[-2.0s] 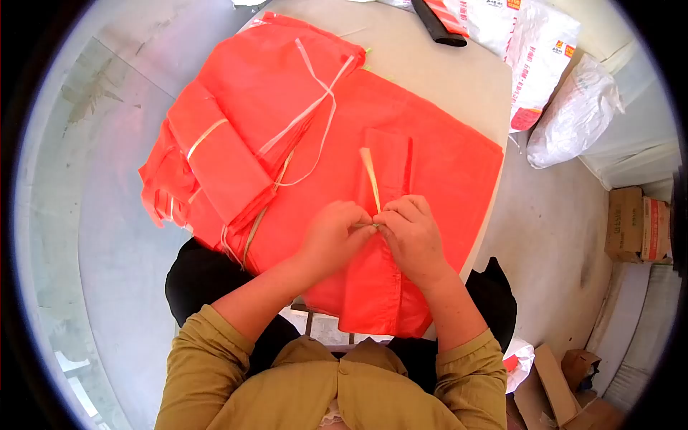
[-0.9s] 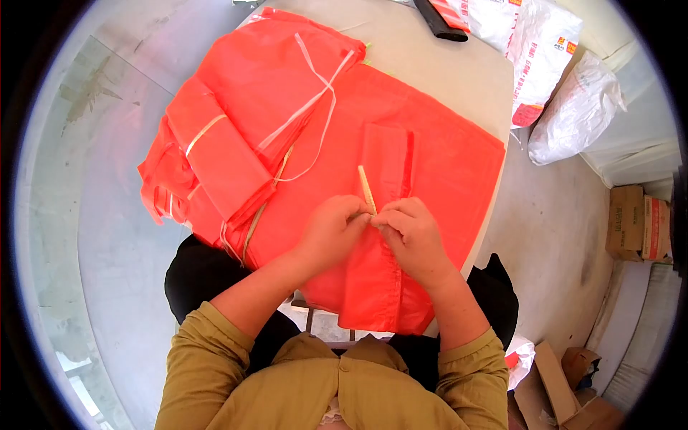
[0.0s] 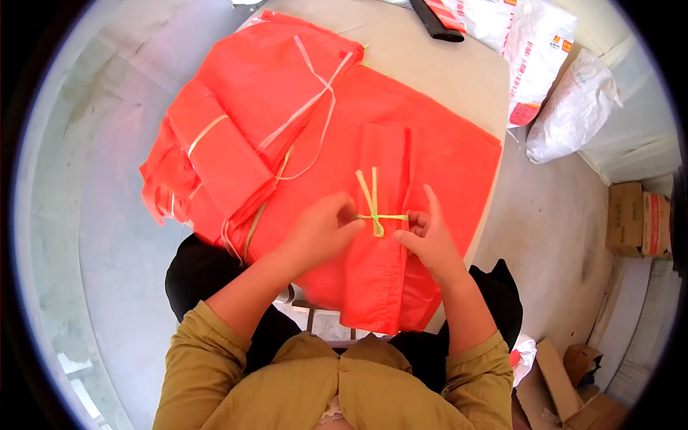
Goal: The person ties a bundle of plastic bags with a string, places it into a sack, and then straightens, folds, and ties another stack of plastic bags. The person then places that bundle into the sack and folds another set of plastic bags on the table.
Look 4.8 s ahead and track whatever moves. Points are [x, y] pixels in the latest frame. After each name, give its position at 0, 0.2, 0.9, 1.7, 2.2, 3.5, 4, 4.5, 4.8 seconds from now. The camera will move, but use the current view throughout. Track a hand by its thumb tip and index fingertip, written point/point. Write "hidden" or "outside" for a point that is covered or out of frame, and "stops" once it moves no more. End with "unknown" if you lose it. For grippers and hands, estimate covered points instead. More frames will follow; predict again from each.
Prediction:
yellow tying string: [377, 217] [374, 221] [384, 224] [387, 229] [380, 221] [387, 224] [386, 224] [385, 218] [388, 219]
left hand: [359, 225]/[351, 215] [352, 203]/[366, 203] [361, 219]/[361, 195] [361, 220]/[367, 204] [354, 217]/[349, 200] [362, 227]/[357, 213] [362, 226]/[356, 216] [361, 228]/[361, 208] [366, 238]/[369, 211]
right hand: [398, 233]/[424, 189] [416, 242]/[415, 194] [405, 217]/[422, 186] [406, 203]/[400, 187] [401, 205]/[397, 187] [402, 198]/[405, 181] [402, 199]/[404, 180] [417, 191]/[428, 165] [405, 207]/[404, 189]

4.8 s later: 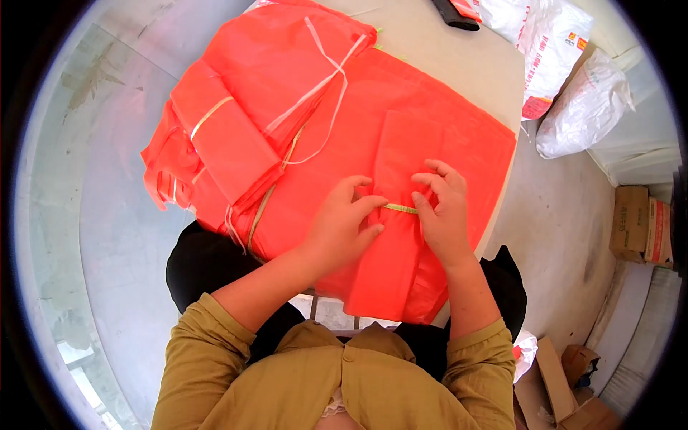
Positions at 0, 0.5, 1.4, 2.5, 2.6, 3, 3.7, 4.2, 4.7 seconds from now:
folded bundle of red plastic bags: [399, 214] [399, 213] [395, 211] [405, 220] [417, 223] [489, 305] [487, 368] [482, 361] [488, 370]
yellow tying string: [400, 209] [397, 208] [399, 209] [406, 207] [416, 207] [488, 262] [493, 364] [487, 358] [488, 361]
left hand: [376, 228]/[381, 200] [375, 228]/[388, 206] [367, 229]/[370, 205] [352, 211]/[358, 197] [352, 207]/[360, 194] [354, 210]/[360, 200] [347, 204]/[356, 193] [344, 204]/[352, 193] [350, 209]/[360, 199]
right hand: [418, 197]/[418, 179] [416, 203]/[417, 178] [431, 214]/[438, 198] [416, 241]/[440, 194] [425, 239]/[447, 190] [482, 283]/[497, 234] [480, 370]/[490, 366] [473, 363]/[482, 362] [479, 357]/[493, 358]

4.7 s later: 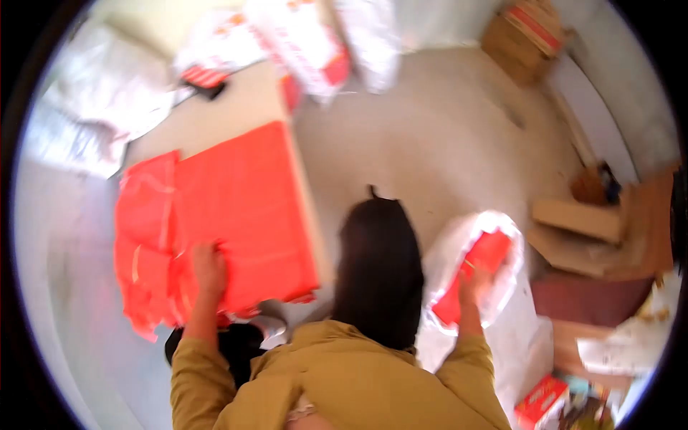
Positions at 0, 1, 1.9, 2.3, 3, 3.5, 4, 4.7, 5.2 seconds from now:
left hand: [217, 255]/[218, 245] [210, 301]/[197, 280] [209, 285]/[197, 265] [207, 281]/[195, 261] [207, 277]/[196, 257] [216, 292]/[204, 268] [244, 318]/[237, 307] [233, 309]/[231, 299] [227, 296]/[227, 294]
right hand: [460, 274]/[476, 263] [271, 257]/[259, 231] [271, 243]/[263, 217] [270, 239]/[263, 213] [254, 244]/[243, 220] [255, 254]/[245, 230] [254, 256]/[245, 232] [256, 247]/[250, 227] [249, 300]/[237, 284]

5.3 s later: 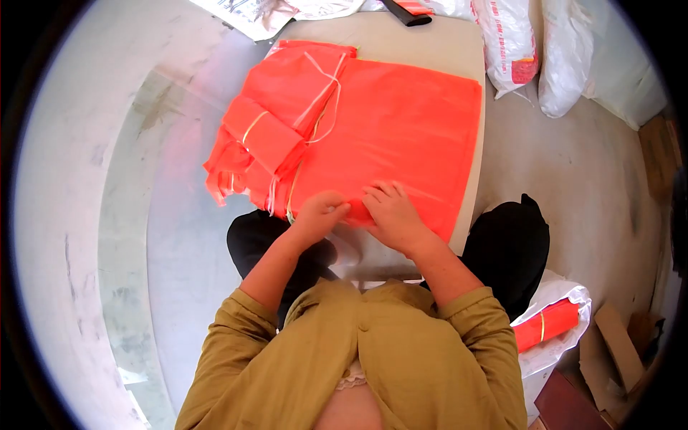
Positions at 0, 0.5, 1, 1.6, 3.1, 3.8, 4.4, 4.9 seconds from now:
loose stack of red plastic bags: [386, 144] [386, 144] [392, 143] [400, 133] [529, 254] [418, 151] [407, 152] [404, 148]
left hand: [347, 208]/[347, 206] [349, 213]/[346, 196] [347, 188]/[344, 177] [335, 174]/[336, 161] [407, 291]/[421, 282] [347, 216]/[352, 210] [342, 237]/[349, 236] [353, 239]/[360, 240]
right hand: [367, 222]/[365, 200] [362, 211]/[367, 206] [464, 160]/[467, 148] [474, 168]/[467, 158] [619, 252]/[627, 202] [397, 94]/[402, 98] [491, 140]/[505, 141] [487, 116]/[501, 105]

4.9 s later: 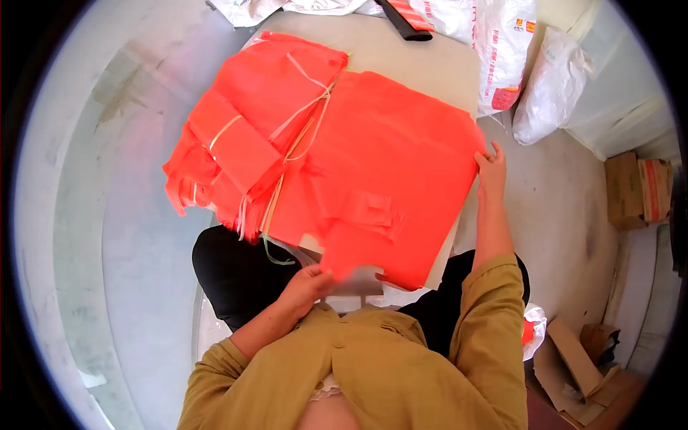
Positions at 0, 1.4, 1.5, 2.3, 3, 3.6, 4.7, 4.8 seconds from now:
loose stack of red plastic bags: [385, 172] [373, 175] [372, 173] [385, 169] [381, 163] [369, 159] [371, 168] [369, 168]
left hand: [330, 270]/[336, 270] [342, 285]/[347, 286] [341, 285]/[346, 285] [342, 214]/[353, 175] [320, 230]/[330, 187] [312, 239]/[316, 194] [336, 238]/[348, 221] [336, 237]/[350, 221]
right hand: [475, 153]/[490, 143] [420, 289]/[437, 261] [420, 288]/[435, 261] [435, 281]/[435, 271] [359, 229]/[369, 190] [340, 220]/[338, 210] [369, 231]/[364, 217] [374, 237]/[367, 222]

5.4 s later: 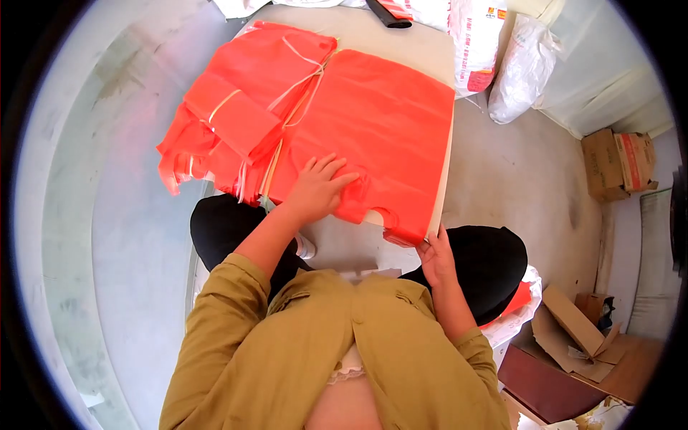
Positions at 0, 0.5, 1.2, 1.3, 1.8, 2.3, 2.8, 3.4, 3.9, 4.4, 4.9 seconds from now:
left hand: [336, 191]/[354, 174] [335, 190]/[352, 174] [335, 192]/[351, 174] [335, 193]/[351, 174] [335, 194]/[352, 174] [334, 196]/[345, 178] [346, 196]/[349, 160] [347, 191]/[351, 165] unknown
right hand: [432, 228]/[432, 215] [410, 257]/[414, 244] [419, 248]/[421, 246] [421, 247]/[423, 245] [427, 220]/[424, 215] [376, 170]/[367, 169] [377, 185]/[370, 175] [397, 202]/[400, 180] [400, 204]/[400, 196] [462, 222]/[467, 203] [414, 244]/[413, 237]

